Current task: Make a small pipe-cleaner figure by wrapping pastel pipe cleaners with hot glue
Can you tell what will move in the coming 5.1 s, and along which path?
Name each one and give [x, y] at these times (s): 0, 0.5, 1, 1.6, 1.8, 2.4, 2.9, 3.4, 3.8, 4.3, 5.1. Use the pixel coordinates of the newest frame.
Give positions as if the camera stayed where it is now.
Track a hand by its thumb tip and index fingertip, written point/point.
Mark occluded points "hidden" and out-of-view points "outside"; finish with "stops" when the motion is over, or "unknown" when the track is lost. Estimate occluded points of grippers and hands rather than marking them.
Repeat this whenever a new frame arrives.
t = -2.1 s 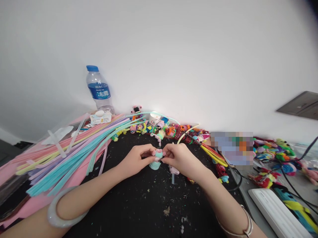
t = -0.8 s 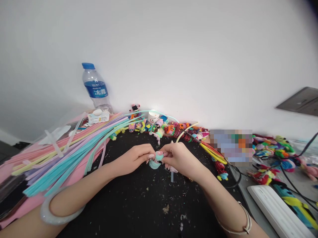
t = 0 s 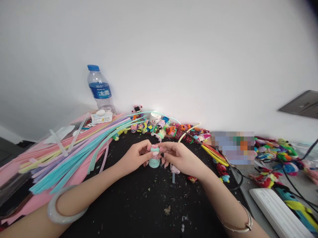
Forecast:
mint and pink pipe-cleaner figure: [155, 157] [155, 158] [156, 160] [156, 160] [154, 159] [151, 156] [154, 162] [153, 163] [157, 171] [156, 166] [156, 166]
short pink pipe-cleaner piece: [151, 148] [151, 146] [151, 150] [150, 151] [150, 150] [160, 143] [162, 153] [163, 152] [163, 152] [163, 152] [162, 149]
pink hot glue gun: [175, 169] [175, 169] [175, 169] [175, 169] [175, 169] [175, 169] [175, 169] [178, 162] [183, 160] [189, 158] [189, 157]
left hand: [158, 153]/[150, 154] [159, 151]/[150, 152] [159, 156]/[149, 154] [157, 157]/[148, 159] [157, 157]/[147, 157] [155, 157]/[151, 147] [153, 169]/[154, 161] [153, 171]/[154, 160] [155, 165]/[157, 156] [156, 163]/[158, 157] [157, 149]/[158, 150]
right hand: [163, 155]/[153, 150] [164, 149]/[165, 155] [164, 148]/[167, 155] [162, 149]/[164, 156] [162, 150]/[164, 156] [169, 145]/[167, 148] [177, 146]/[171, 142] [189, 172]/[181, 157] [190, 168]/[185, 156] [188, 162]/[184, 158] [187, 165]/[191, 171]

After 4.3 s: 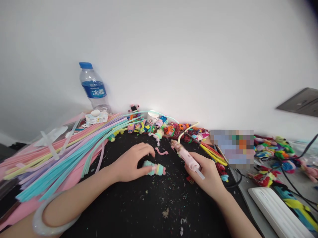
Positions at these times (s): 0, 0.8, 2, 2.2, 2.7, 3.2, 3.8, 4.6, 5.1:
pink hot glue gun: [187, 159] [187, 158] [188, 160] [188, 159] [188, 158] [188, 158] [190, 157] [190, 157] [193, 155]
left hand: [153, 164]/[156, 158] [155, 150]/[155, 151] [155, 153]/[152, 149] stops
right hand: [186, 163]/[183, 159] [185, 166]/[190, 172] [183, 167]/[183, 172] [182, 166]/[185, 173] [183, 166]/[187, 175] [183, 165]/[188, 174] [184, 164]/[190, 176] [185, 163]/[191, 176] [187, 161]/[192, 173]

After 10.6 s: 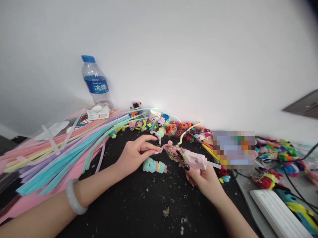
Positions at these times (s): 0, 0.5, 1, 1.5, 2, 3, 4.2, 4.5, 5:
short pink pipe-cleaner piece: [166, 145] [166, 145] [166, 146] [166, 146] [163, 142] [164, 144] [158, 139] [163, 148] [170, 160]
pink hot glue gun: [191, 159] [191, 159] [190, 160] [191, 160] [194, 160] [191, 161] [180, 158] [175, 160] [175, 161]
left hand: [157, 150]/[157, 141] [157, 150]/[157, 141] [157, 150]/[157, 141] [157, 151]/[157, 142] [158, 148]/[154, 137] [159, 151]/[155, 138] [155, 144]/[150, 134] [156, 152]/[156, 143] [158, 161]/[165, 159]
right hand: [185, 166]/[187, 175] [186, 166]/[190, 177] [185, 167]/[191, 180] [185, 166]/[187, 177] [187, 166]/[191, 177] [186, 165]/[192, 179] [187, 167]/[183, 150] [186, 166]/[182, 150] [181, 167]/[178, 165]

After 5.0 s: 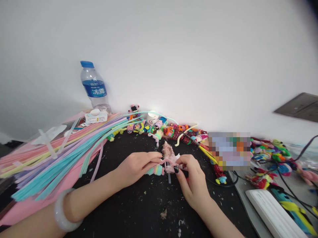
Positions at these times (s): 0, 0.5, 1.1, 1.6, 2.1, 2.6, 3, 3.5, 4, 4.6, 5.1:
mint and pink pipe-cleaner figure: [154, 171] [154, 171] [153, 167] [153, 154] [152, 155] [153, 155] [153, 154] [152, 154] [152, 155] [151, 154] [150, 153]
short pink pipe-cleaner piece: [168, 162] [162, 152] [172, 147] [171, 136] [162, 141] [160, 144] [161, 146] [159, 147] [149, 148] [149, 145] [149, 144]
left hand: [156, 163]/[163, 161] [156, 155]/[155, 147] [157, 175]/[161, 152] [154, 148]/[156, 145] [155, 154]/[157, 149] [155, 154]/[156, 144] [154, 150]/[157, 144] [155, 153]/[154, 145] [156, 162]/[152, 146] [155, 158]/[151, 149] [154, 155]/[150, 150]
right hand: [178, 168]/[175, 166] [174, 146]/[169, 149] [179, 141]/[181, 149] [183, 133]/[182, 140] [172, 142]/[170, 146] [169, 145]/[167, 148] [166, 145]/[163, 149] [164, 145]/[160, 148] [164, 148]/[159, 149] [164, 148]/[160, 150] [163, 148]/[160, 152]

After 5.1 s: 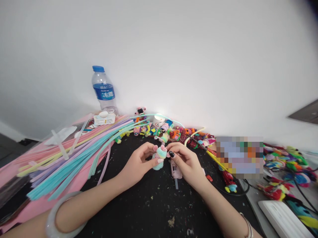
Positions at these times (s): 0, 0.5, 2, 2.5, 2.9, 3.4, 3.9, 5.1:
mint and pink pipe-cleaner figure: [160, 158] [160, 159] [162, 161] [161, 162] stops
short pink pipe-cleaner piece: [157, 149] [157, 151] [158, 152] [157, 153] [157, 153] [157, 153] [157, 155] [159, 157]
left hand: [163, 159]/[158, 154] [162, 160]/[157, 159] [163, 162]/[158, 158] [164, 163]/[157, 159] [165, 163]/[159, 159] [165, 163]/[159, 158] [164, 164]/[158, 160] [158, 161]/[163, 160]
right hand: [171, 152]/[169, 157] [169, 154]/[169, 159] [171, 151]/[172, 160] [170, 153]/[172, 162] [170, 154]/[171, 163] [170, 154]/[172, 164] [166, 156]/[170, 162] [169, 162]/[172, 164]

